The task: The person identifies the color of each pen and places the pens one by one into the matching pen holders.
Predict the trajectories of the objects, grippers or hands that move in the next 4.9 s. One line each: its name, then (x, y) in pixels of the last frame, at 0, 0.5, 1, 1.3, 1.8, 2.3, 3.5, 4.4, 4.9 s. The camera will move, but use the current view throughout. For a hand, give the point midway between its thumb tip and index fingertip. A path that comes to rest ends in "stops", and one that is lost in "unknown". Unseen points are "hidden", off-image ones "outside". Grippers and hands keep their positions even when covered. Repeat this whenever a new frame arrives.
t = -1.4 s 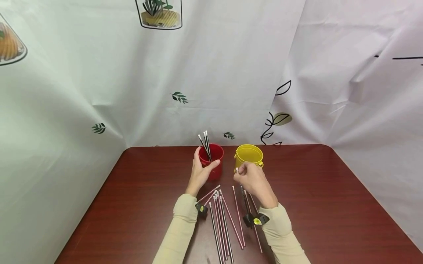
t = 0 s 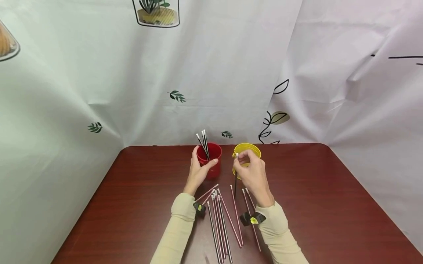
black pencil with white eraser: (236, 176) (229, 158) (220, 141) (218, 137) (216, 144) (212, 154) (202, 150) stops
right hand: (235, 161) (229, 142) (217, 121) (215, 117) (212, 125) (209, 142) (217, 165) (218, 202) (216, 203)

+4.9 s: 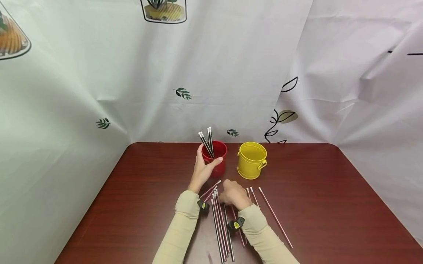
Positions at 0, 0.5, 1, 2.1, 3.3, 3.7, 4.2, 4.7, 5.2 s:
black pencil with white eraser: (227, 227) (227, 222) (226, 210) (221, 180) (225, 154) (222, 139) (221, 139) (219, 148) (217, 154)
right hand: (221, 201) (219, 197) (221, 190) (216, 167) (222, 138) (218, 123) (217, 122) (216, 135) (213, 147)

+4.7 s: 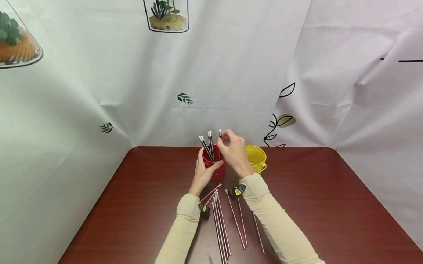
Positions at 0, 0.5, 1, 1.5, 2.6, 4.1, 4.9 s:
black pencil with white eraser: (222, 228) (222, 228) (222, 228) (222, 228) (222, 228) (222, 217) (220, 205)
right hand: (217, 138) (214, 150) (215, 151) (222, 159) (217, 201) (216, 198) (215, 189)

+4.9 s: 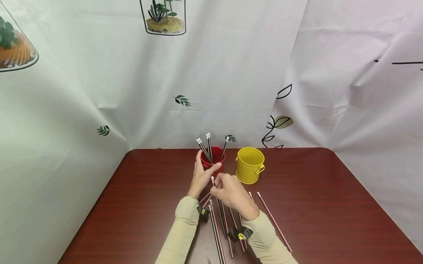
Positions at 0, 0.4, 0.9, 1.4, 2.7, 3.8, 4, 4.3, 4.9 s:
black pencil with white eraser: (219, 208) (217, 198) (215, 192) (216, 188) (217, 138) (215, 157) stops
right hand: (213, 191) (211, 184) (211, 181) (212, 175) (214, 122) (212, 149) (211, 153) (211, 154) (217, 162)

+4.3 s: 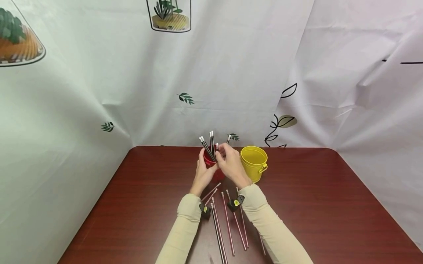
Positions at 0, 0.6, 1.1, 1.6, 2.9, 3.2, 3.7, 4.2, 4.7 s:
black pencil with white eraser: (217, 235) (217, 235) (217, 235) (217, 235) (219, 236) (220, 234) (221, 221) (219, 205) (216, 189)
right hand: (214, 152) (220, 160) (221, 180) (213, 207) (211, 210) (210, 208) (214, 198) (214, 185) (212, 175)

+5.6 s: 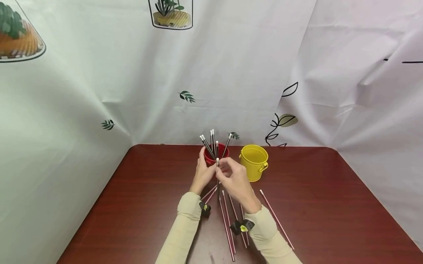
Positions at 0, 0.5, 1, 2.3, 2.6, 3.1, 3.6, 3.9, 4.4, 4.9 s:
black pencil with white eraser: (218, 183) (227, 152) (225, 136) (221, 153) (219, 155) (223, 150) stops
left hand: (208, 154) (211, 154) (210, 154) (211, 154) (210, 154) (210, 154) (210, 154) (209, 156) (205, 187) (204, 194)
right hand: (214, 168) (227, 137) (225, 119) (218, 145) (217, 149) (222, 149) (258, 148) (259, 153) (254, 158) (254, 157)

